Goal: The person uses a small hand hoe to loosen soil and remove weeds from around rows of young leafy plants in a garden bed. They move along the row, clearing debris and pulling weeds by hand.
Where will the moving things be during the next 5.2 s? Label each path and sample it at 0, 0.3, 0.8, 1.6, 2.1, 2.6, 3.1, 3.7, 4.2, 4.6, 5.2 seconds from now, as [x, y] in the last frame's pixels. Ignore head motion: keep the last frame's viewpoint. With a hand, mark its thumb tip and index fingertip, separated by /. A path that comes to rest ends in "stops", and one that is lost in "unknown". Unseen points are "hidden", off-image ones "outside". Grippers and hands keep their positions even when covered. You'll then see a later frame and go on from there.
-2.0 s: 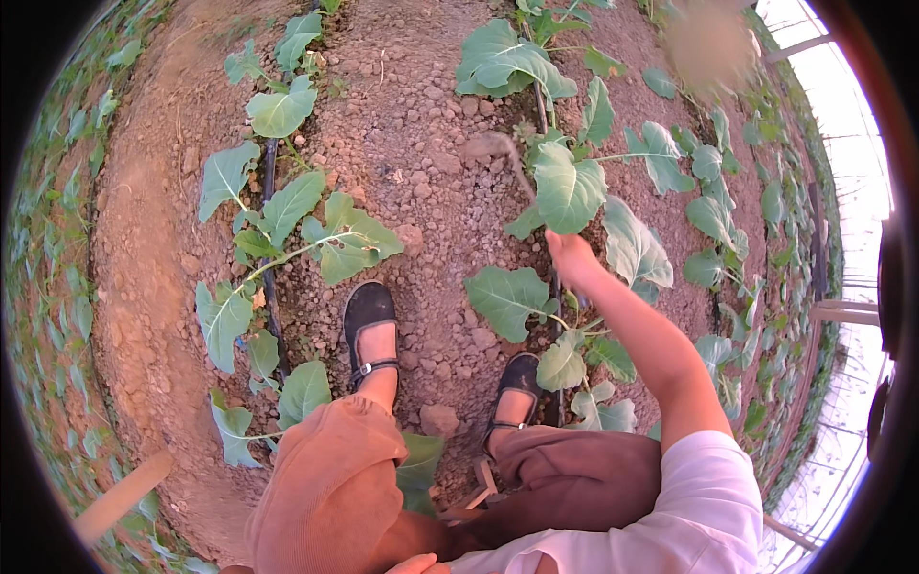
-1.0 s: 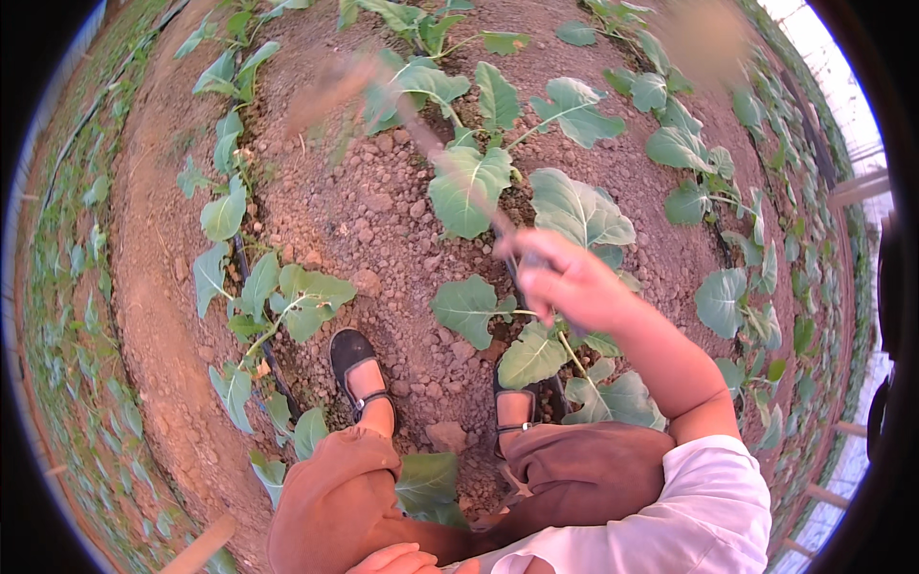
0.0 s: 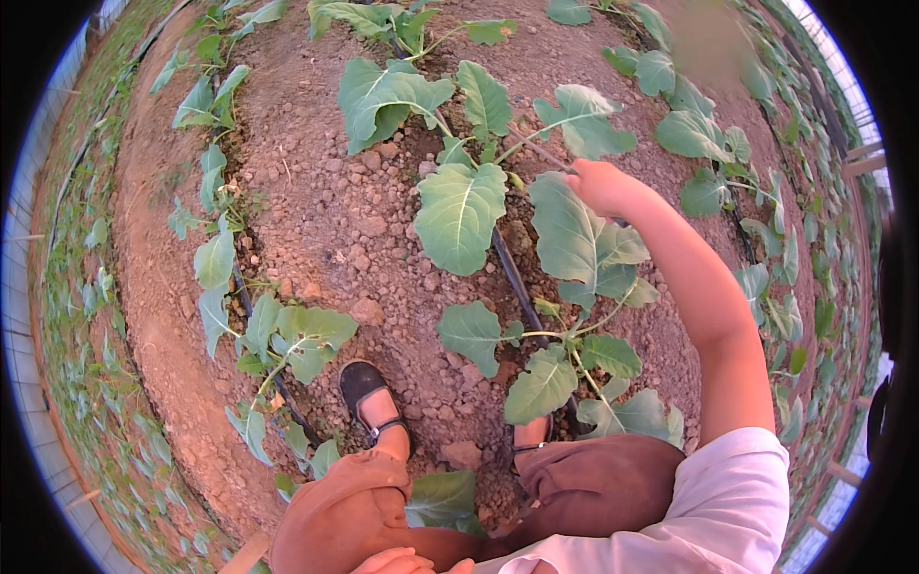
small metal hand hoe: [540, 151] [515, 69] [490, 94] [482, 83] [522, 119] [532, 89] [470, 131] [375, 211] [299, 275] [378, 294] [281, 286]
left hand: outside/[471, 562] outside/[466, 562] outside/[459, 553] outside/[456, 552] outside/[458, 550] outside/[466, 557] outside [301, 380]/[272, 339] [323, 361]/[311, 322] [300, 374]/[292, 352] [294, 391]/[295, 371]
right hand: [568, 176]/[581, 179] [526, 96]/[537, 107] [518, 128]/[523, 123] [492, 103]/[504, 111] [533, 124]/[542, 124] [559, 121]/[571, 124] [603, 157]/[608, 144] [439, 257]/[440, 239] [340, 303]/[350, 295] [438, 322]/[448, 313] [319, 311]/[331, 305]

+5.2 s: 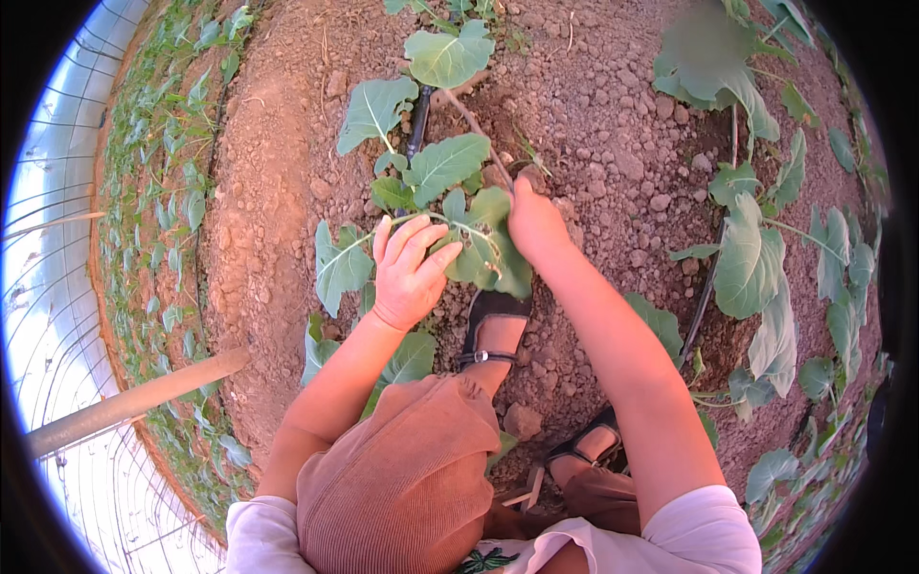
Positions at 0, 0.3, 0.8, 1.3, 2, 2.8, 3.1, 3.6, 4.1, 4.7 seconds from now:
small metal hand hoe: [481, 139] [496, 154] [510, 124] [541, 49] [543, 83] [536, 27] [526, 47] [504, 35] [497, 55] [541, 59]
left hand: [432, 263]/[456, 245] [431, 269]/[451, 251] [448, 139]/[452, 101] [427, 117]/[417, 74] unknown
right hand: [507, 194]/[519, 197] [531, 224]/[546, 224] [528, 187]/[541, 190] [553, 99]/[563, 108] [567, 144]/[580, 151] [548, 83]/[560, 91] [545, 99]/[556, 106] [511, 90]/[523, 98] [507, 96]/[517, 103] [554, 110]/[563, 117]

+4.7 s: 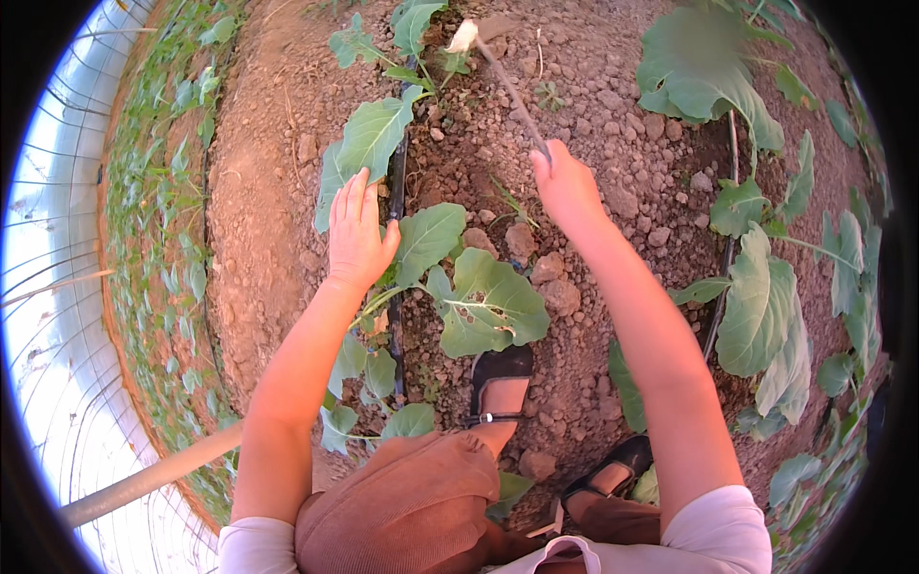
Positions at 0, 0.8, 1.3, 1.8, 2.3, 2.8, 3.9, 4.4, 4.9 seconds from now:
small metal hand hoe: [513, 95] [504, 77] [368, 69] [382, 93] [387, 140] [385, 180] [407, 232] [544, 244] [514, 290]
left hand: [389, 222]/[372, 181] [410, 246]/[396, 201] [307, 306]/[278, 302] [325, 299]/[285, 299] [324, 297]/[286, 299] unknown
right hand: [534, 152]/[546, 157] [546, 186]/[560, 154] [418, 90]/[434, 77] [433, 115]/[451, 100] [420, 168]/[445, 157] [425, 218]/[449, 212] [457, 282]/[477, 269] [578, 368]/[592, 346] [545, 357]/[561, 348]

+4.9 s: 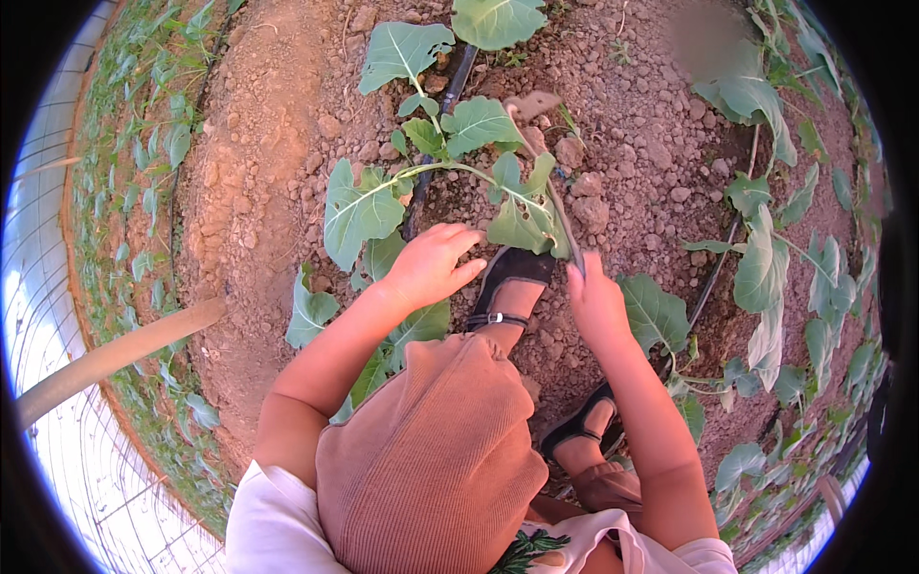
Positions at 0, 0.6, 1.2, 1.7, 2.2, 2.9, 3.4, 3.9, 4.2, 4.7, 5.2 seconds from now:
small metal hand hoe: [553, 194] [561, 229] [431, 241] [443, 234] [469, 270] [407, 281] [416, 294] [410, 290] [403, 286] [417, 294] [533, 296]
left hand: [478, 265]/[479, 236] [396, 202]/[387, 179] [397, 196]/[386, 182] [437, 224]/[422, 182] [460, 249]/[449, 200] [389, 213]/[381, 196] [421, 186]/[395, 158] [400, 191]/[396, 161] [405, 194]/[396, 189] [393, 191]/[389, 187] [495, 303]/[517, 269]
right hand: [571, 265]/[583, 262] [605, 352]/[614, 335] [461, 279]/[475, 277] [456, 255]/[471, 266] [472, 285]/[489, 291] [441, 306]/[461, 296] [474, 322]/[493, 307] [469, 316]/[487, 303] [463, 313]/[479, 296] [490, 324]/[508, 309] [566, 360]/[577, 351]

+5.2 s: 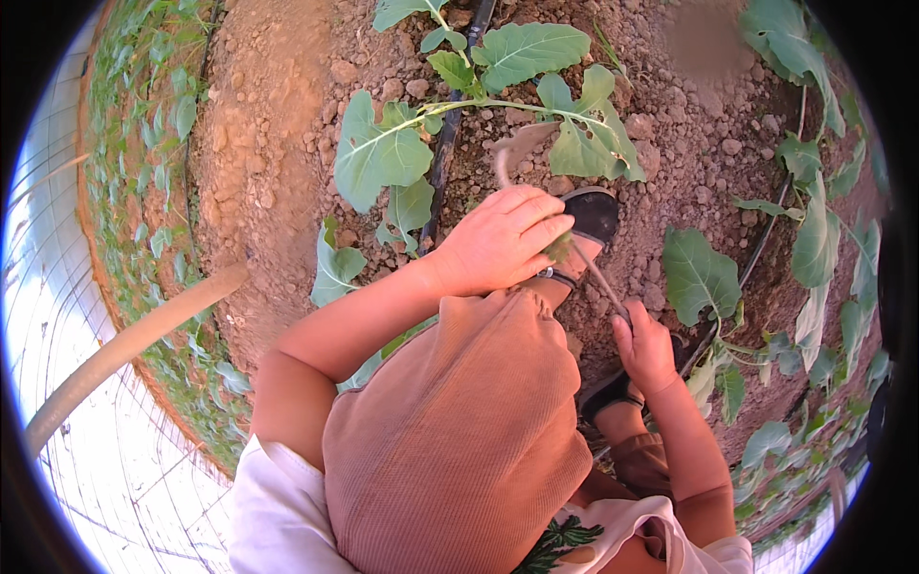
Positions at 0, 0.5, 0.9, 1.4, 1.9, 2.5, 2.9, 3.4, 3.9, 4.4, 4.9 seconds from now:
small metal hand hoe: [577, 250] [516, 204] [538, 226] [543, 210] [523, 231] [498, 250] [467, 201] [470, 218] [489, 199] [497, 186] [498, 198]
blue plastic scrap: hidden hidden hidden hidden hidden hidden [409, 197] [406, 215] [411, 180] [411, 170] [402, 183]
small green weed: [560, 245] [552, 231] [546, 222] stops
left hand: [539, 257]/[564, 219] [533, 266]/[553, 229] [476, 237]/[476, 206] [436, 292]/[409, 241] [433, 300]/[399, 249] [416, 306]/[392, 260] [425, 312]/[390, 259] [423, 311]/[390, 259] [417, 310]/[389, 258] [404, 293]/[383, 253] [396, 284]/[378, 254]
right hand: [611, 321]/[623, 313] [567, 315]/[579, 315] [579, 322]/[589, 323] [584, 318]/[595, 321] [598, 297]/[609, 304] [588, 299]/[604, 300] [540, 254]/[562, 254] [538, 261]/[561, 256] [559, 253]/[585, 253] [553, 241]/[583, 242] [559, 255]/[589, 254]

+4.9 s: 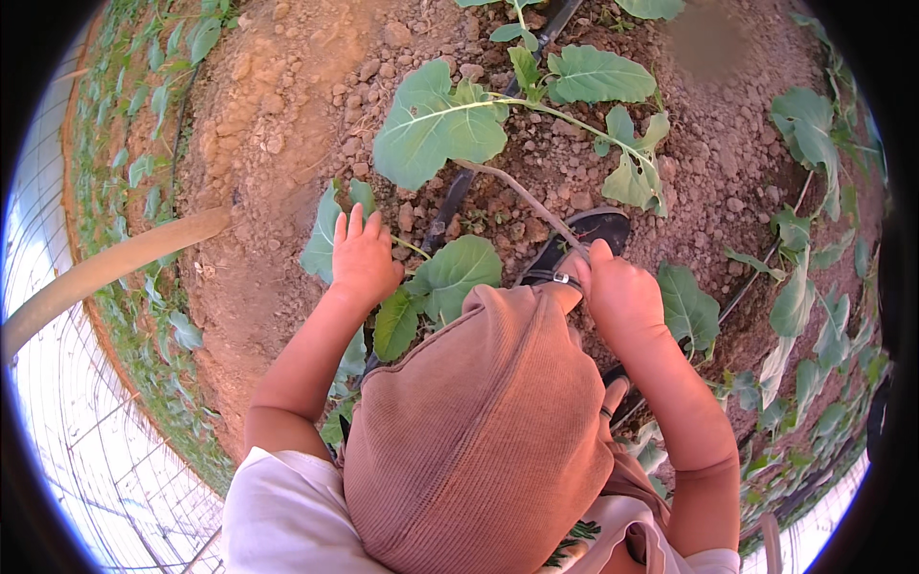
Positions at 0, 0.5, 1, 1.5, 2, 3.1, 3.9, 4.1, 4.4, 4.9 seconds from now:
small metal hand hoe: [528, 198] [497, 222] [460, 220] [692, 172] [644, 201] [697, 34] [718, 75] [744, 45] outside [713, 8]
blue plastic scrap: [428, 160] [415, 171] [336, 188] [622, 76] [582, 107] outside outside outside outside outside
left hand: [395, 262]/[381, 227] [403, 254]/[391, 219] [460, 237]/[471, 202] [499, 208]/[506, 186] [520, 192]/[522, 150] [518, 188]/[510, 155] [555, 198]/[563, 164] [552, 194]/[561, 163] [539, 197]/[556, 172] [540, 195]/[562, 169]
right hand: [576, 265]/[602, 269] [561, 291]/[584, 287] [559, 302]/[581, 297] [681, 271]/[667, 283] [668, 271]/[661, 286] [689, 85]/[689, 95] [700, 158]/[703, 148] [734, 96]/[731, 96] [706, 13]/[706, 26] [718, 49]/[720, 55]

